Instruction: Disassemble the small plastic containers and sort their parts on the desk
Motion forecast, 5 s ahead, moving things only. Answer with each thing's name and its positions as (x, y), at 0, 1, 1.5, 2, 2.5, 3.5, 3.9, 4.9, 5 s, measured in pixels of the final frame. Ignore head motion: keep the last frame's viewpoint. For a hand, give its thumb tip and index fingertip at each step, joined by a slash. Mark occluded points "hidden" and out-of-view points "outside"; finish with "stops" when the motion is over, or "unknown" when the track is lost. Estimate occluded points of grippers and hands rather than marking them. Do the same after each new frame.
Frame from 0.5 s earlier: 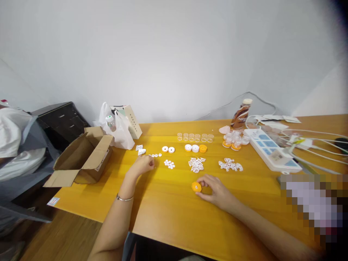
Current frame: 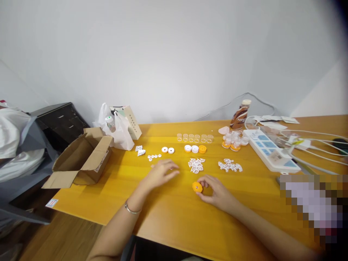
orange round container base: (197, 187) (172, 150) stops
small white disc: hidden (195, 187) (196, 188) hidden hidden (155, 156) (154, 156) hidden hidden
clear plastic cup: (236, 142) (236, 142) (236, 142) (236, 142) (236, 143) (202, 189) (198, 187) (195, 186) (194, 187)
orange round container cap: (235, 148) (235, 148) (235, 148) (235, 148) (236, 147) (200, 192) (197, 190) (194, 188) (193, 189)
left hand: (177, 172)/(178, 169) (170, 151)/(171, 152) (188, 173)/(191, 171) (197, 191)/(198, 193) (197, 195)/(198, 194) (153, 158)/(155, 158) (155, 157)/(157, 155) (199, 200)/(193, 188) (198, 200)/(193, 187)
right hand: (199, 191)/(198, 186) (197, 188)/(195, 187) (203, 182)/(199, 175) (235, 145)/(246, 140) (232, 147)/(239, 145) (205, 195)/(201, 184) (200, 194)/(197, 186) (194, 195)/(197, 188) (193, 194)/(198, 185)

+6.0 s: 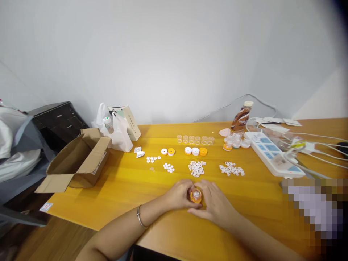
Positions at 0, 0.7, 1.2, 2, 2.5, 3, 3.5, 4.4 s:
clear plastic cup: (197, 194) (197, 195) (197, 195) (197, 195) (202, 193) (203, 184) (177, 159) (174, 138)
left hand: (201, 207)/(193, 195) (200, 208)/(194, 195) (199, 206)/(193, 195) (199, 204)/(193, 196) (200, 205)/(196, 195) (201, 196)/(198, 176) (178, 161)/(177, 156) (175, 137)/(172, 131)
right hand: (194, 204)/(193, 190) (198, 201)/(194, 190) (195, 202)/(196, 188) (195, 201)/(195, 188) (200, 195)/(196, 190) (201, 188)/(201, 180) (198, 201)/(198, 186) (196, 205)/(196, 195)

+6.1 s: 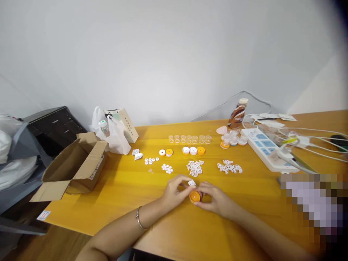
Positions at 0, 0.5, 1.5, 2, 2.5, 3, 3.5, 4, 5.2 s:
white plastic holder stem: (192, 183) (190, 180) (193, 183) (194, 183) (190, 178) (189, 180) (185, 174) (187, 174) (195, 185)
white slotted plastic flap: hidden hidden hidden (196, 182) (196, 180) (197, 181) (203, 172) stops
left hand: (194, 187)/(193, 184) (192, 182)/(189, 182) (193, 186)/(197, 178) (193, 187)/(198, 179) (193, 182)/(193, 176) (190, 183)/(192, 177) (186, 177)/(189, 169) (188, 176)/(188, 168) (196, 183)/(195, 184)
right hand: (194, 202)/(194, 199) (195, 186)/(192, 185) (194, 182)/(190, 181) (197, 180)/(191, 182) (196, 182)/(195, 178) (199, 179)/(201, 182) (203, 170)/(205, 172) (204, 170)/(205, 171) (196, 182)/(196, 180)

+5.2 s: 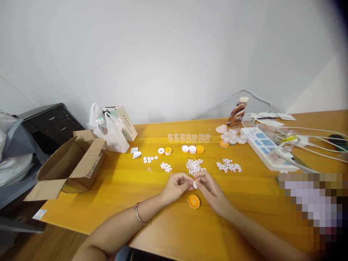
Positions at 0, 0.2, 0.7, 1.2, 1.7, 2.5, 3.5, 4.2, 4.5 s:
white plastic holder stem: (194, 184) (194, 184) (190, 180) (190, 179) (185, 172) (187, 175) (226, 166) hidden hidden
white slotted plastic flap: hidden (197, 186) (194, 180) (195, 180) (200, 170) hidden (194, 174) stops
left hand: (196, 182)/(194, 183) (196, 181)/(194, 183) (191, 178)/(191, 178) (193, 184)/(193, 178) (186, 175)/(186, 170) (190, 179)/(188, 174) (198, 213)/(199, 190) (195, 213)/(193, 196) (195, 209)/(193, 195)
right hand: (195, 181)/(195, 179) (198, 180)/(197, 179) (192, 183)/(192, 180) (194, 183)/(193, 180) (200, 171)/(199, 168) (195, 185)/(192, 171) (225, 163)/(227, 167) (193, 214)/(196, 198) (193, 207)/(197, 198)

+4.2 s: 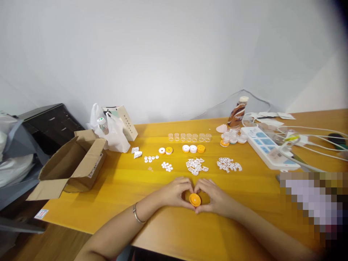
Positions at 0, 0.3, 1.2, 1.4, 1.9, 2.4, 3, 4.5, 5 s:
orange round container cap: (195, 199) (196, 197) (212, 149) (209, 150) stops
left hand: (197, 211)/(194, 195) (196, 207)/(195, 193) (195, 206)/(196, 193) (195, 206)/(196, 193) (195, 206)/(196, 192) (195, 196)/(195, 192) (192, 195)/(193, 193) (161, 170)/(162, 173) (192, 192)/(194, 190)
right hand: (195, 212)/(197, 196) (195, 206)/(199, 196) (211, 151)/(213, 151) (207, 151)/(210, 148) (196, 206)/(197, 192) (196, 199)/(198, 193) stops

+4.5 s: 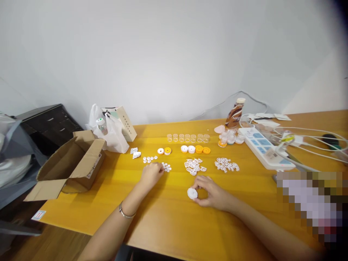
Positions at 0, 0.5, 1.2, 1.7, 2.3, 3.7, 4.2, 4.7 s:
left hand: (160, 170)/(161, 173) (190, 191)/(192, 190) (195, 195)/(194, 193) (196, 194)/(195, 192) (161, 166)/(160, 168) (192, 192)/(193, 189) (192, 190)/(189, 190) (191, 192)/(190, 192)

